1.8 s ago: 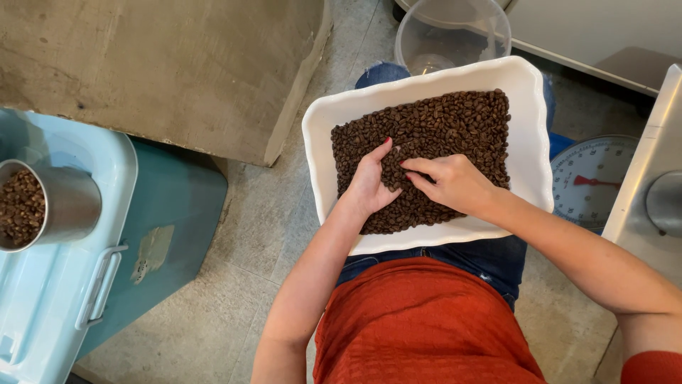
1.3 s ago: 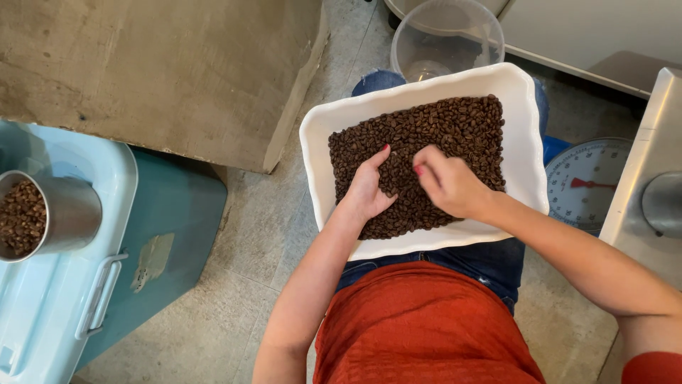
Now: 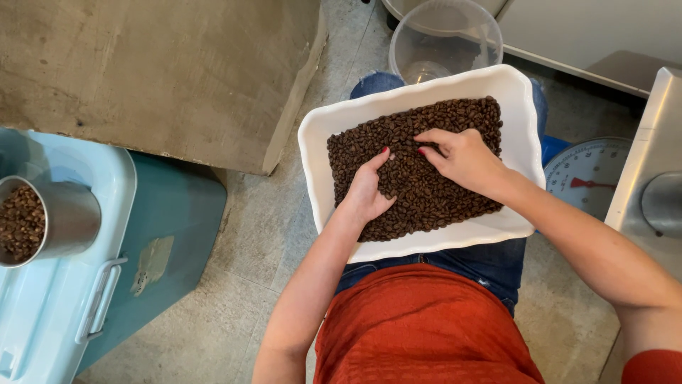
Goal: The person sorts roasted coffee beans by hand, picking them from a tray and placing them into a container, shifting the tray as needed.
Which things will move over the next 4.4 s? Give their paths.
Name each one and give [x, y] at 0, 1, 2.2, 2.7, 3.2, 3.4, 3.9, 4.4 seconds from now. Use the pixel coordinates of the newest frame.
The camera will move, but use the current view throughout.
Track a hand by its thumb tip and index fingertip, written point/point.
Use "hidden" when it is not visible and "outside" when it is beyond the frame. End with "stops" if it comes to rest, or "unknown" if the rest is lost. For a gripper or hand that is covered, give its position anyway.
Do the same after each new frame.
handful of roasted coffee beans: [395, 175] [399, 162] [410, 171] stops
left hand: [389, 149]/[405, 153] [387, 134]/[383, 137] [414, 129]/[405, 142] [405, 141]/[415, 146] [403, 142]/[415, 147] [398, 147]/[418, 149] [409, 132]/[404, 145] [413, 131]/[412, 143]
right hand: [431, 145]/[421, 140] [473, 196]/[465, 189] [433, 173]/[423, 167] [452, 155]/[446, 164] [445, 174]/[434, 168] [441, 173]/[432, 169] [463, 161]/[452, 170] [432, 175]/[421, 171]

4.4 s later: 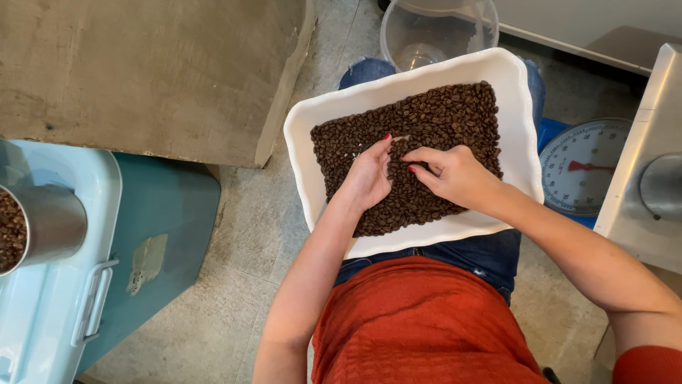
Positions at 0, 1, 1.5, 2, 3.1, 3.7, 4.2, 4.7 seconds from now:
left hand: [399, 120]/[401, 132] [395, 128]/[403, 135] [397, 127]/[403, 133] [395, 132]/[406, 135] [397, 126]/[401, 132] [390, 132]/[388, 139] [381, 141]/[400, 142] [381, 139]/[398, 141]
right hand: [421, 164]/[409, 161] [446, 162]/[436, 176] [442, 182]/[430, 177] [439, 176]/[433, 176] [404, 201]/[395, 206] [457, 144]/[448, 132] [429, 189]/[419, 185] [423, 190]/[421, 188]

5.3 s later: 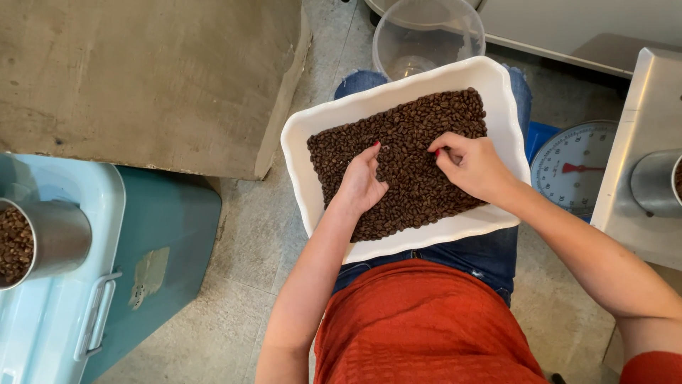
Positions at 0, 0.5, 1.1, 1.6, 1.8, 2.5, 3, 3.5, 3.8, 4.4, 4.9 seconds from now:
left hand: [377, 146]/[395, 143] [377, 147]/[397, 145] [378, 148]/[396, 147] [383, 139]/[380, 148] [383, 139]/[380, 149] [387, 137]/[380, 148] [383, 141]/[383, 149] [379, 149]/[397, 149] [382, 144]/[391, 149] [389, 141]/[389, 148] [393, 151]/[407, 151]
right hand: [446, 154]/[435, 156] [432, 157]/[429, 155] [445, 154]/[434, 168] [421, 159]/[416, 158] [420, 160]/[421, 160] [422, 155]/[409, 154] [415, 158]/[411, 158] [427, 137]/[418, 133] [424, 139]/[417, 132] [448, 128]/[445, 139] [468, 152]/[455, 155]

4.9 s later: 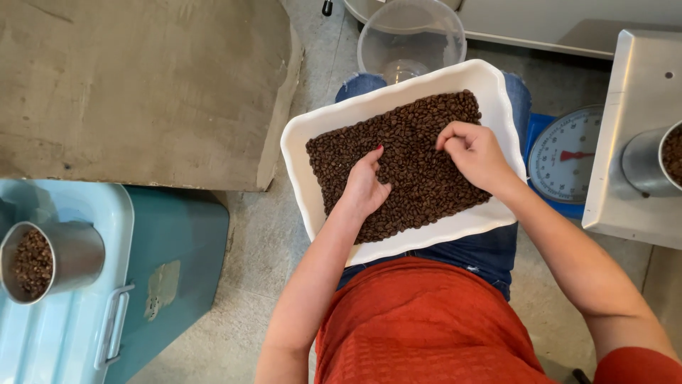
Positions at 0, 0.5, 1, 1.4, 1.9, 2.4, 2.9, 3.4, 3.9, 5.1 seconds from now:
left hand: [379, 150]/[395, 149] [382, 151]/[397, 151] [382, 151]/[398, 151] [381, 151]/[397, 152] [380, 150]/[397, 150] [380, 149]/[397, 149] [379, 149]/[396, 149] [387, 133]/[378, 148] [379, 149]/[396, 148] [383, 140]/[376, 152]
right hand: [451, 144]/[438, 149] [433, 158]/[424, 152] [429, 150]/[423, 147] [428, 150]/[423, 145] [425, 146]/[427, 148] [427, 147]/[417, 146] [422, 156]/[416, 152] [422, 155]/[419, 154] [422, 147]/[419, 150] [423, 178]/[419, 184]

